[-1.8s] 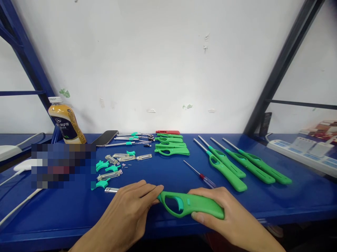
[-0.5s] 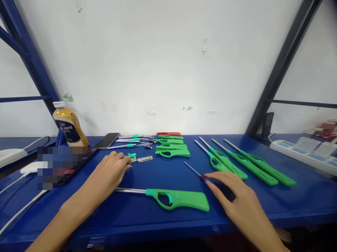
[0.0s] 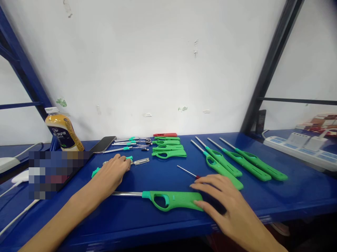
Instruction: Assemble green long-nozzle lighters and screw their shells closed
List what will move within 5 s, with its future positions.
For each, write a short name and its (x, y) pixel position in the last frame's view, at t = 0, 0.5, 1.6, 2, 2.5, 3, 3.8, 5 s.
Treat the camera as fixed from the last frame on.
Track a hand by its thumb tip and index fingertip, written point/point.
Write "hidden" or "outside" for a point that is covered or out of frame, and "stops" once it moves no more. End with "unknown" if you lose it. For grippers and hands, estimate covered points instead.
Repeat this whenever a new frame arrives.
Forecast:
green long-nozzle lighter: (160, 200) (159, 200) (158, 189) stops
small screwdriver with clear and red handle: (197, 178) (197, 178) (213, 157) (219, 152) (198, 144) (196, 144) (208, 145) (207, 143)
left hand: (123, 166)/(126, 173) (126, 156)/(125, 162) (171, 169)/(172, 175) (167, 155)/(170, 168) (161, 151)/(162, 160) (157, 149)/(159, 157) (163, 154)/(164, 164) (168, 156)/(167, 165)
right hand: (197, 198)/(191, 186) (193, 203)/(183, 196) (224, 153)/(218, 147) (238, 129)/(238, 132) (217, 134)/(219, 136) (216, 131)/(218, 132) (234, 130)/(233, 129) (233, 129)/(229, 130)

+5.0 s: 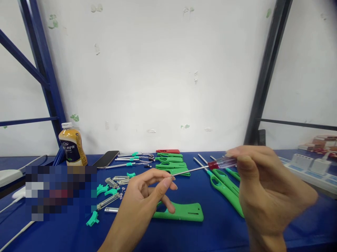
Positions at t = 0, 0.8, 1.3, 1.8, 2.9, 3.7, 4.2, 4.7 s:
small screwdriver with clear and red handle: (213, 165) (216, 169) (222, 178) (215, 176) (208, 184) (206, 186) stops
tiny screw: (172, 176) (178, 184) (198, 201) (203, 202) hidden hidden hidden hidden
left hand: (176, 175)/(173, 184) (178, 182)/(179, 188) (197, 197)/(198, 208) (203, 201)/(203, 206) (200, 205)/(202, 211) (200, 199)/(204, 210) stops
right hand: (234, 153)/(231, 154) (231, 153)/(229, 153) (223, 158)/(223, 161) (210, 159)/(208, 164) (203, 171)/(198, 173) (200, 167)/(192, 171) (203, 171)/(195, 174) (202, 171)/(190, 168)

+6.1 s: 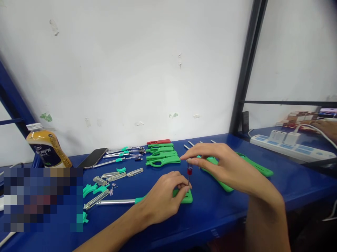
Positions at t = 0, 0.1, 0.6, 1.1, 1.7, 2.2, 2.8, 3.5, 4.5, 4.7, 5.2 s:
right hand: (187, 159)/(180, 162) (186, 162)/(182, 162) (184, 162)/(192, 168) (183, 158)/(189, 164) (186, 156)/(186, 162) (182, 160)/(192, 168) (185, 158)/(181, 160) (184, 160)/(191, 164) (188, 156)/(184, 159) (186, 161)/(192, 165) (185, 160)/(192, 162)

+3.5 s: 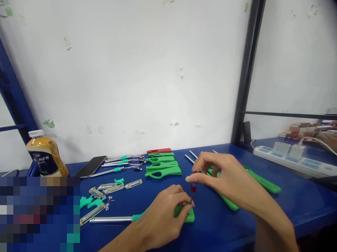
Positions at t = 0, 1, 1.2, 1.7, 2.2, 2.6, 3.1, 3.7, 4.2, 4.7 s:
green long-nozzle lighter: (151, 218) (150, 217) (150, 217) (151, 215) (152, 216) (151, 217) (153, 214) (212, 199) (212, 181) (209, 179)
small screwdriver with clear and red handle: (194, 188) (194, 185) (195, 187) (196, 184) (196, 190) (203, 170) (211, 160) (225, 149) (226, 149) (205, 162)
left hand: (189, 205)/(195, 213) (187, 206)/(192, 212) (187, 207)/(194, 212) (188, 203)/(195, 210) (177, 203)/(193, 204) (181, 199)/(193, 204) (168, 218)/(182, 203) (227, 219)/(229, 211) (222, 192)/(223, 190) (168, 171)/(167, 165)
right hand: (187, 173)/(194, 178) (191, 169)/(186, 173) (188, 175)/(195, 180) (188, 174)/(195, 176) (185, 181)/(197, 183) (197, 156)/(203, 159) (208, 146)/(210, 149) (230, 134)/(232, 137) (228, 136)/(230, 139) (202, 155)/(201, 158)

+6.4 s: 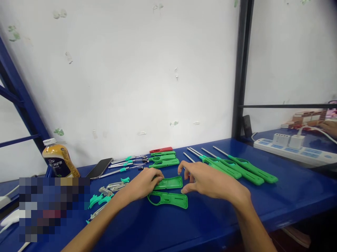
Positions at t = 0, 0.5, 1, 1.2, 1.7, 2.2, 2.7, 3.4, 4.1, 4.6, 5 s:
green lighter shell half (base): (168, 200) (164, 201) (162, 207) (162, 208) (159, 210) (163, 224) (161, 224) (161, 225) (162, 227) stops
metal nozzle with teal collar and wires: (119, 171) (119, 171) (118, 172) (118, 171) (117, 166) (126, 238) (120, 244) (124, 240) (126, 239) stops
left hand: (165, 181)/(163, 182) (132, 165)/(131, 161) (124, 172)/(123, 167) (123, 172)/(122, 167) (119, 169)/(121, 166) (125, 244)/(134, 228) (120, 245)/(133, 234) (129, 241)/(141, 236) (128, 240)/(142, 236) (129, 240)/(143, 233) (108, 226)/(118, 213)
right hand: (182, 193)/(179, 178) (174, 215)/(163, 197) (181, 211)/(164, 203) (181, 211)/(165, 204) (173, 210)/(165, 212) (175, 219)/(167, 223) (173, 223)/(167, 226) (174, 222)/(167, 224) (170, 233)/(171, 228) (172, 226)/(172, 230) (171, 230)/(173, 231)

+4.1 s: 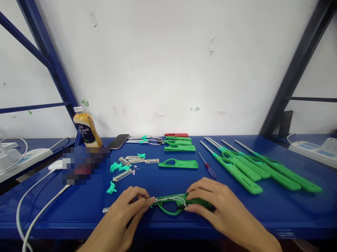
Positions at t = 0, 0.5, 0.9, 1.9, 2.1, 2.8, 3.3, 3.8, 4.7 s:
green lighter shell half (base): (178, 202) (179, 204) (179, 203) (179, 203) (179, 203) (182, 203) (183, 203) stops
teal plastic trigger: (112, 188) (112, 188) (112, 188) (114, 187) (116, 187) (173, 206) (176, 201) (178, 203) (180, 202)
left hand: (146, 204)/(158, 204) (146, 205)/(158, 202) (129, 189)/(137, 180) (118, 189)/(118, 184) (113, 185)/(117, 184) (161, 199)/(169, 205) (164, 196)/(173, 202) (166, 198)/(175, 202) (160, 195)/(176, 196)
right hand: (186, 209)/(186, 205) (188, 203)/(187, 207) (187, 207)/(188, 208) (189, 203)/(188, 207) (189, 202)/(187, 206) (190, 201)/(188, 205) (190, 202)/(188, 204) (189, 202)/(189, 203) (188, 205)/(188, 207)

